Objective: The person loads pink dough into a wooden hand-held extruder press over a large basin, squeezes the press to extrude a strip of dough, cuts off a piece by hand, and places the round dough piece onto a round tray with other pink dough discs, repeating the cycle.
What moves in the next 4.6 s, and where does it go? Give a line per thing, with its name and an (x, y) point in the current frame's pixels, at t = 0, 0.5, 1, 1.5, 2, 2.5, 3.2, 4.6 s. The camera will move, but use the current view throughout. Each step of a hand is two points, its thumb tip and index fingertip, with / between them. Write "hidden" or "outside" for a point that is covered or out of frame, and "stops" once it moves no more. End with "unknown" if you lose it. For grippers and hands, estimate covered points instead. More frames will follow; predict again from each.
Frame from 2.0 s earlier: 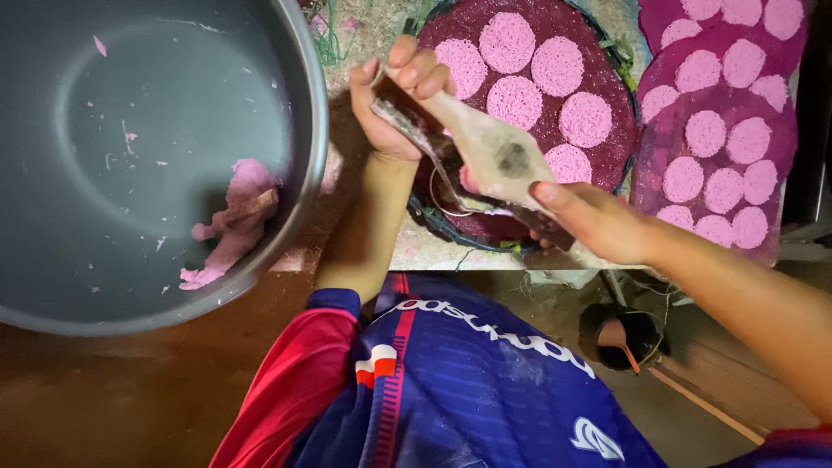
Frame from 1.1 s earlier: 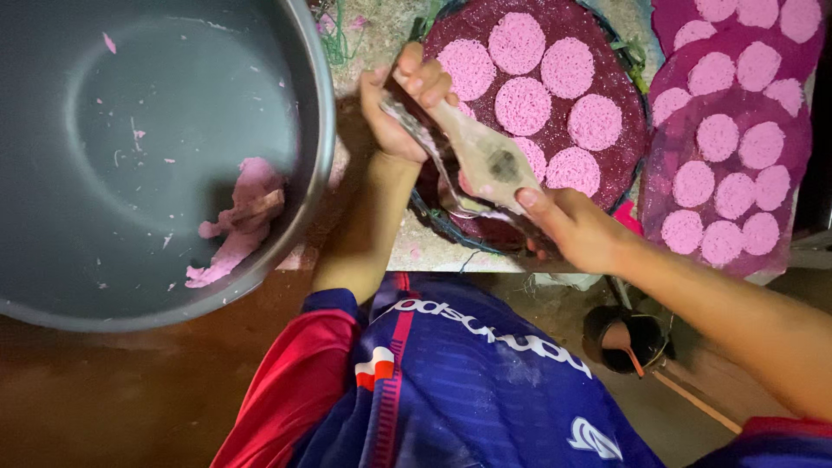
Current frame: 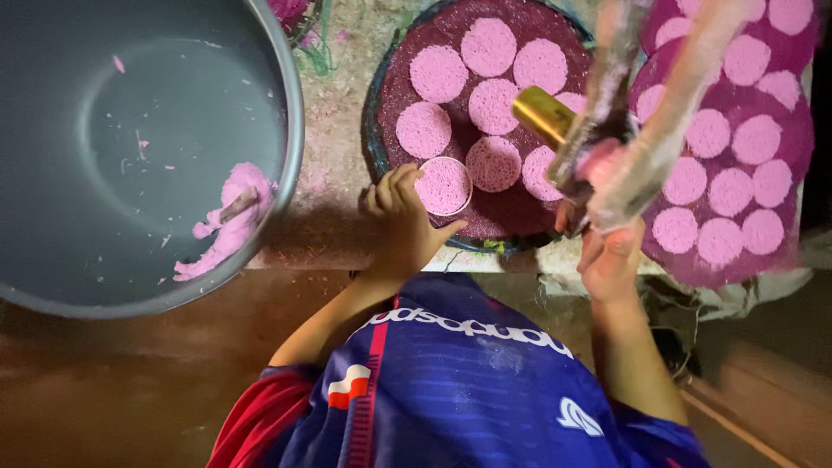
wooden dough press with brass nozzle: (608, 149) outside outside stops
white plastic ring mould: (443, 186) (358, 203) (336, 219) (338, 216) (341, 213) stops
dark red mesh mat with nine dough discs: (491, 117) (491, 117) (491, 117) (491, 117) (514, 128) (534, 126) outside outside
left hand: (462, 226)/(417, 171) (384, 209)/(321, 185) (361, 227)/(317, 187) (394, 108)/(380, 85) (394, 74)/(382, 73) (391, 69)/(381, 54) outside (64, 203)/outside
right hand: (634, 247)/(595, 173) (490, 59)/(481, 38) (299, 42)/(319, 2) (622, 101)/(633, 91) (604, 121)/(611, 115) (587, 115)/(597, 109) outside outside

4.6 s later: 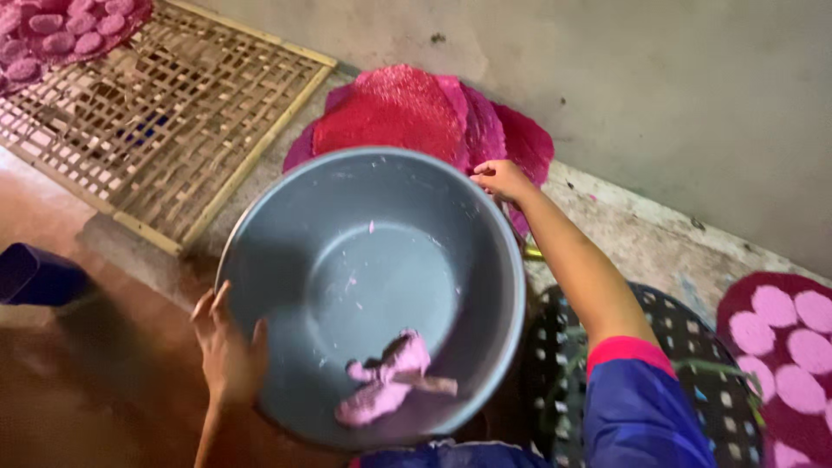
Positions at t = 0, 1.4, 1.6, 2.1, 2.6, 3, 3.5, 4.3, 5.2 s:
wooden dough press with brass nozzle: (511, 264) (511, 264) (511, 264) (511, 264) (511, 264) (524, 261) (776, 427) (607, 440) (622, 442)
white plastic ring mould: (466, 442) (466, 442) (466, 442) (466, 442) (468, 430) (461, 428) (588, 445) (592, 458) (592, 458)
red and pink layered mesh mats: (390, 124) (688, 212) (704, 327) (651, 425) stops
left hand: (265, 325)/(224, 286) (421, 434)/(431, 420) (503, 410)/(513, 382) (544, 411)/(519, 364) (495, 431)/(489, 391) (450, 411)/(437, 400) (570, 414)/(572, 405) (520, 319)/(541, 350) (543, 321)/(558, 352)
right hand: (456, 172)/(460, 164) outside (808, 431)/outside outside (563, 411)/(575, 384) (480, 275)/(513, 255) outside outside outside

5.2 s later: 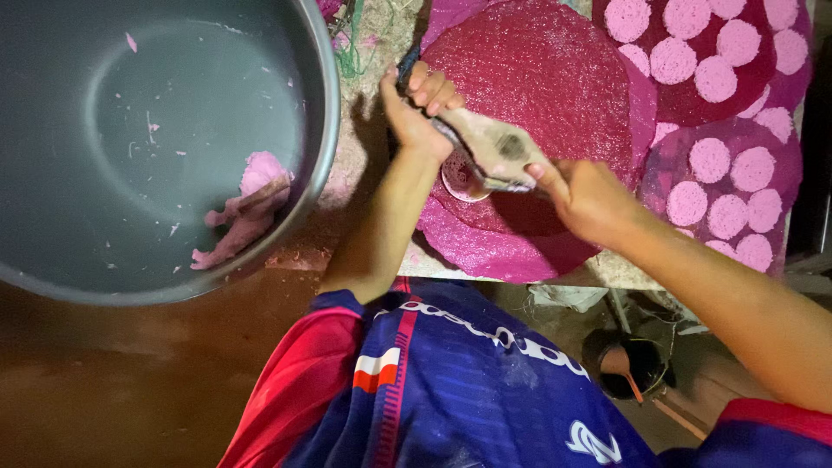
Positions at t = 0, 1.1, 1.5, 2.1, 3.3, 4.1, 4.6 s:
wooden dough press with brass nozzle: (497, 153) (631, 153) (650, 166) (507, 312) (69, 194) (80, 202) (78, 170)
white plastic ring mould: (467, 175) (461, 168) (467, 125) (461, 53) stops
small wooden spatula: (264, 194) (264, 194) (264, 194) (264, 194) (233, 139) (278, 137) (240, 221)
lump of pink dough: (250, 208) (250, 208) (250, 208) (250, 208) (249, 188) (273, 196) (229, 197)
left hand: (388, 56)/(411, 84) (460, 203)/(442, 118) (469, 163)/(445, 64) (491, 337)/(504, 287) (102, 186)/(79, 172) (112, 176)/(69, 151) (96, 153)/(35, 125)
right hand: (526, 163)/(545, 189) (645, 216)/(600, 179) (660, 225)/(612, 193) (570, 332)/(564, 251) (282, 135)/(272, 131) (334, 133)/(313, 131) (301, 224)/(296, 207)

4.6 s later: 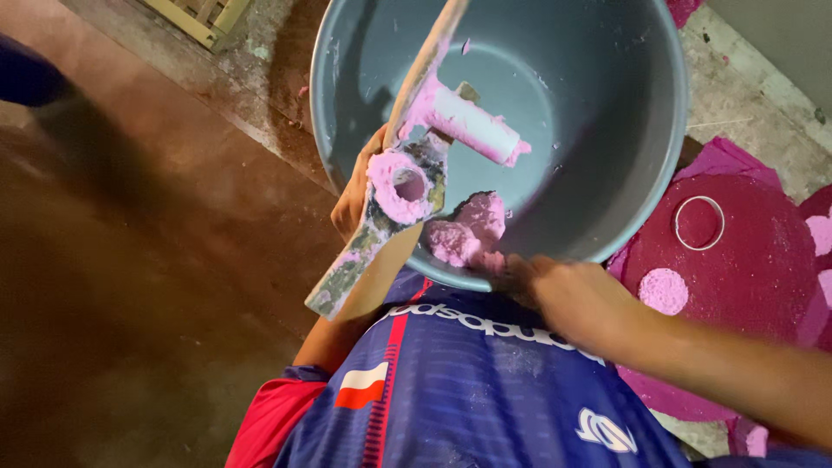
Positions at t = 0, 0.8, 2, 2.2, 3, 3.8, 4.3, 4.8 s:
wooden dough press with brass nozzle: (413, 162) (478, 171) (440, 126) (458, 135) (413, 40) (411, 36) (539, 238) (660, 403)
small wooden spatula: (478, 257) (501, 204) (517, 203) (508, 177) (460, 155) (497, 136) (517, 191) (533, 236)
left hand: (441, 160)/(416, 118) (485, 201)/(489, 164) (440, 160)/(436, 104) (456, 172)/(467, 102) (427, 68)/(407, 4) (399, 58)/outside (510, 267)/(527, 232) (620, 383)/(626, 348)
right hand: (523, 287)/(518, 267) (524, 229)/(534, 210) (616, 255)/(609, 236) (572, 227)/(576, 211) (504, 206)/(497, 171) (547, 186)/(532, 153) (710, 265)/(723, 153) outside

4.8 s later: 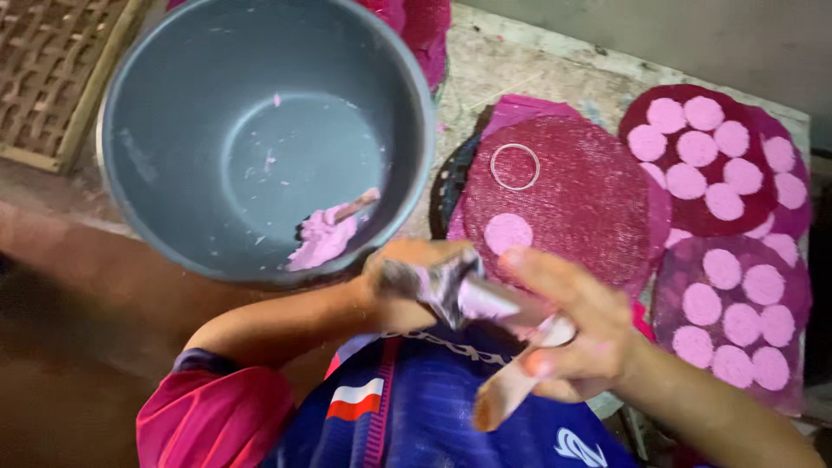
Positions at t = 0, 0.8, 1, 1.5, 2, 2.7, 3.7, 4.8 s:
wooden dough press with brass nozzle: (481, 306) (656, 271) (674, 278) (665, 296) (679, 321) (579, 314) (584, 245) (572, 227)
white plastic ring mould: (515, 166) (515, 166) (515, 166) (513, 239) (519, 251) (532, 262) stops
round black woven basket: (526, 214) (543, 219) (541, 229) (561, 231) stops
left hand: (468, 308)/(465, 277) (469, 160)/(471, 140) (450, 208)/(445, 183) (498, 285)/(511, 261) (508, 280)/(510, 212) (534, 193)/(595, 196) (511, 158)/(528, 169) (517, 135)/(535, 145)
right hand: (536, 373)/(546, 350) (653, 362)/(627, 291) (659, 357)/(630, 292) (643, 366)/(616, 308) (644, 389)/(628, 334) (628, 346)/(564, 362) (617, 276)/(616, 317) (600, 258)/(586, 280)

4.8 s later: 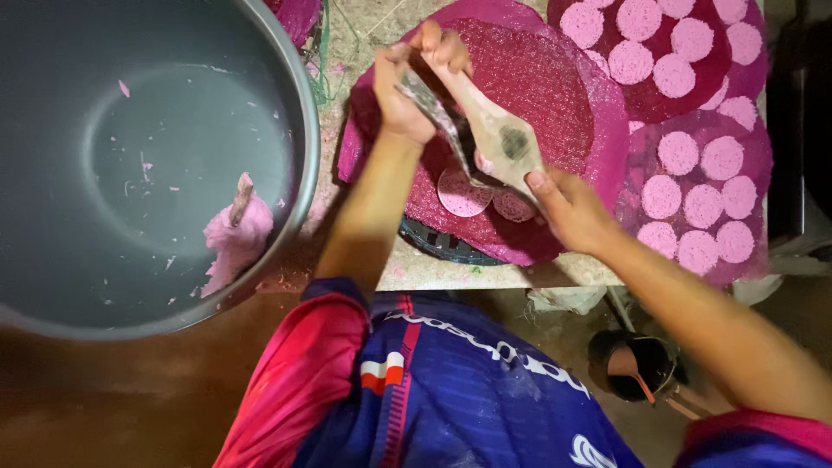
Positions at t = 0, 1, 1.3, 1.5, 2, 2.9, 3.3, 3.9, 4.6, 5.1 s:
wooden dough press with brass nozzle: (497, 143) (638, 214) (622, 208) (612, 200) (487, 191) (454, 133) (462, 149) (441, 126) (617, 180) (423, 306)
white plastic ring mould: (464, 190) (464, 190) (424, 165) (435, 174) (433, 180) (433, 180) (433, 180) (433, 180) (426, 150) (412, 102)
left hand: (405, 44)/(429, 52) (371, 135)/(340, 91) (424, 202)/(422, 185) (440, 207)/(441, 201) (376, 88)/(448, 75) (350, 59)/(373, 85) (359, 73)/(382, 100) (326, 50)/(367, 72) (435, 185)/(402, 90) (438, 300)/(453, 285)
right hand: (533, 171)/(528, 196) (657, 289)/(608, 237) (649, 275)/(595, 227) (640, 273)/(585, 225) (543, 209)/(528, 247) (486, 153)/(501, 151) (492, 158)/(515, 191) (480, 141)/(484, 144) (637, 233)/(586, 220) (477, 344)/(506, 279)

